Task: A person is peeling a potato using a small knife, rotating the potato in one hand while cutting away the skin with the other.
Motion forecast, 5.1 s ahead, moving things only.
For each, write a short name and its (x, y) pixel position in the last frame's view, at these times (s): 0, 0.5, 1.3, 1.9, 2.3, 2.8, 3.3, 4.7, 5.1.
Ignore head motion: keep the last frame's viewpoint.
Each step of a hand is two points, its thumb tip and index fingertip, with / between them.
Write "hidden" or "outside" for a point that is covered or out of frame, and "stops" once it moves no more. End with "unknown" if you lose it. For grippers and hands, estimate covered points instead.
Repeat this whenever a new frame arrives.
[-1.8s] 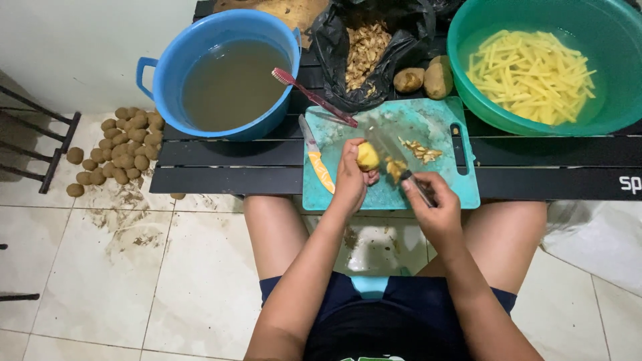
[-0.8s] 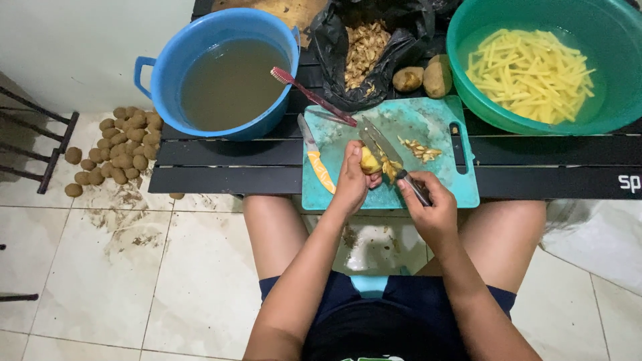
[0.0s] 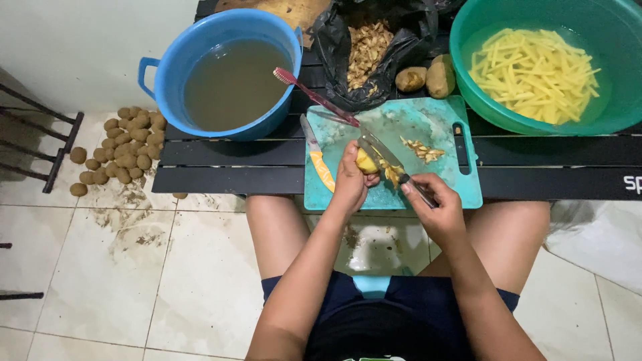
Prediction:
partly peeled yellow potato: (367, 160) (373, 156) (392, 156) (402, 159) (389, 153) (398, 159) (352, 146) (357, 148) (357, 148)
black-handled peeler knife: (397, 170) (423, 150) (413, 159) (428, 160) (427, 172) (437, 172) (410, 188) (445, 205) (464, 212)
left hand: (355, 148)/(367, 148) (354, 148)/(376, 143) (403, 169)/(391, 141) (409, 173)/(405, 145) (402, 164)/(389, 140) (408, 175)/(406, 148) (357, 149)/(341, 134) (357, 150)/(352, 135) (357, 151)/(351, 136)
right hand: (407, 185)/(409, 183) (431, 169)/(429, 168) (419, 180)/(427, 166) (432, 186)/(443, 170) (431, 196)/(439, 184) (437, 200)/(446, 184) (420, 209)/(422, 192) (460, 225)/(454, 208) (480, 235)/(476, 216)

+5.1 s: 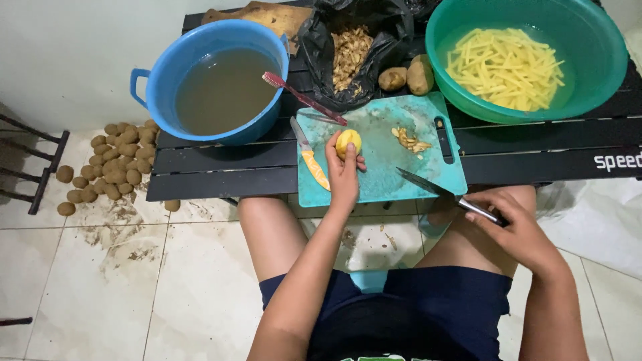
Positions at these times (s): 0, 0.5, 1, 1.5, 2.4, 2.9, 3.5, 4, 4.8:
partly peeled yellow potato: (348, 143) (349, 144) (350, 145) (351, 145) (350, 149) (346, 152) (348, 155) (360, 151) (350, 149)
black-handled peeler knife: (452, 197) (469, 194) (467, 160) (452, 158) (384, 161) (373, 160) (377, 162) (399, 142) (375, 166)
left hand: (348, 146)/(342, 132) (349, 146)/(342, 133) (351, 146)/(344, 133) (351, 146)/(344, 133) (342, 143)/(349, 140) (335, 145)/(343, 142) (339, 147)/(343, 141) (348, 147)/(348, 143) (334, 140)/(355, 143)
right hand: (469, 217)/(464, 200) (489, 215)/(484, 197) (490, 178)/(482, 160) (472, 174)/(465, 157) (393, 180)/(394, 167) (383, 176)/(386, 167) (384, 176)/(383, 171) (408, 158)/(398, 159) (384, 183)/(384, 173)

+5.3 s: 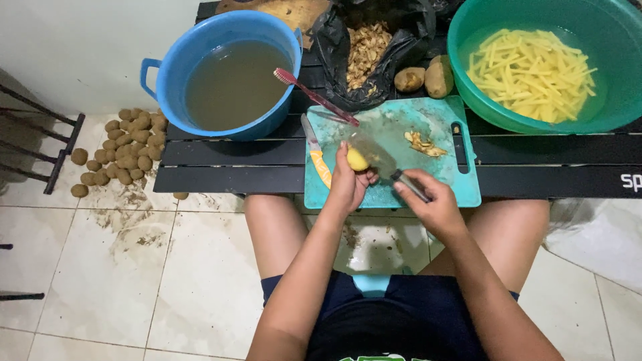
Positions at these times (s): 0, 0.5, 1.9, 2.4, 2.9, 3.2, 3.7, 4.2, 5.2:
partly peeled yellow potato: (358, 157) (362, 156) (381, 172) (371, 161) (360, 156) (364, 159) (375, 165) (365, 155) (376, 165)
black-handled peeler knife: (389, 168) (386, 177) (396, 163) (404, 163) (388, 174) (390, 173) (406, 156) (401, 165) (398, 165)
left hand: (346, 142)/(363, 149) (344, 144)/(362, 150) (368, 154)/(381, 142) (361, 146)/(369, 142) (339, 142)/(355, 144) (346, 144)/(358, 148) (362, 149)/(368, 153) (352, 144)/(363, 141) (362, 154)/(369, 155)
right hand: (396, 184)/(398, 176) (395, 196)/(399, 185) (403, 177)/(403, 178) (409, 181)/(411, 179) (400, 189)/(403, 188) (401, 187)/(404, 186) (419, 171)/(414, 172) (411, 178)/(412, 179) (409, 177)/(410, 179)

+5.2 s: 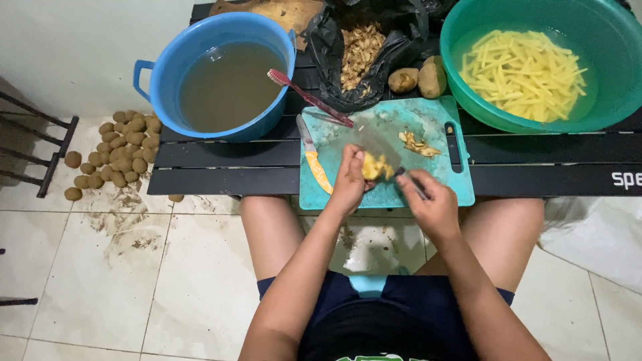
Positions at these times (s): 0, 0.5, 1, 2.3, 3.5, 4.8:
partly peeled yellow potato: (371, 165) (363, 154) (361, 147) (363, 150) (367, 163) (361, 164)
left hand: (356, 155)/(364, 155) (356, 148)/(361, 142) (339, 142)/(368, 142) (346, 145)/(369, 144) (351, 151)/(362, 144) (347, 151)/(370, 162)
right hand: (404, 177)/(405, 179) (407, 174)/(405, 179) (390, 189)/(399, 185) (394, 185)/(399, 186) stops

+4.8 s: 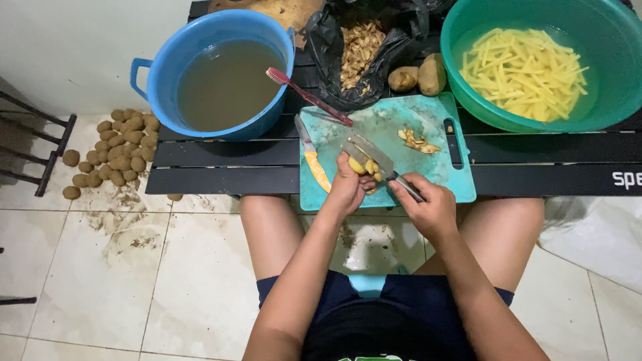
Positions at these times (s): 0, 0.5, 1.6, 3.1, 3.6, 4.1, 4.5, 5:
partly peeled yellow potato: (360, 163) (371, 161) (364, 164) (362, 151) (361, 159) (361, 153) stops
black-handled peeler knife: (385, 170) (400, 153) (385, 170) (382, 172) (386, 167) (406, 148) (391, 161) (383, 173)
left hand: (346, 151)/(369, 161) (355, 148)/(375, 147) (353, 153)/(374, 159) (346, 153)/(367, 158) (350, 150)/(371, 154) (346, 144)/(374, 144) (343, 142)/(361, 145) (340, 143)/(363, 154)
right hand: (395, 183)/(400, 187) (409, 167)/(406, 177) (394, 183)/(400, 188) (392, 186)/(399, 190) (394, 180)/(401, 188) (414, 165)/(411, 177) (402, 174)/(404, 186) (393, 187)/(400, 194)

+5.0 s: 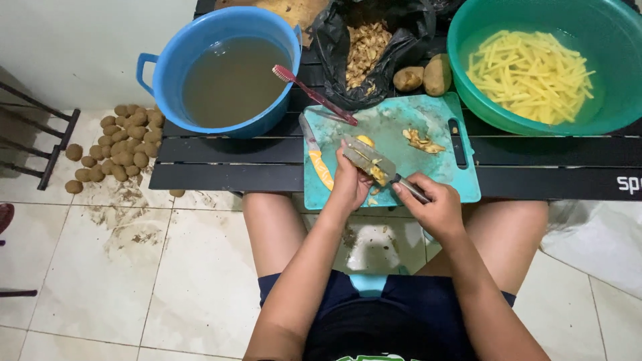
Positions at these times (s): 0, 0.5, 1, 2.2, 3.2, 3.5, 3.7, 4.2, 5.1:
partly peeled yellow potato: (362, 148) (364, 150) (370, 159) (366, 162) (359, 150) (402, 153) (400, 154) (385, 152) (350, 142)
black-handled peeler knife: (387, 172) (387, 172) (400, 157) (389, 168) (410, 150) (407, 154) (409, 156) (420, 162) (405, 203)
left hand: (345, 142)/(367, 153) (344, 148)/(365, 156) (358, 146)/(379, 150) (354, 151)/(365, 140) (348, 147)/(353, 137) (413, 160)/(402, 135) (409, 160)/(401, 138) (390, 153)/(383, 134) (344, 137)/(345, 128)
right hand: (397, 187)/(404, 194) (397, 184)/(405, 193) (410, 170)/(411, 182) (397, 180)/(406, 191) (415, 171)/(416, 178) (413, 178)/(418, 178) (415, 178)/(419, 182) (424, 184)/(432, 187) (416, 226)/(420, 218)

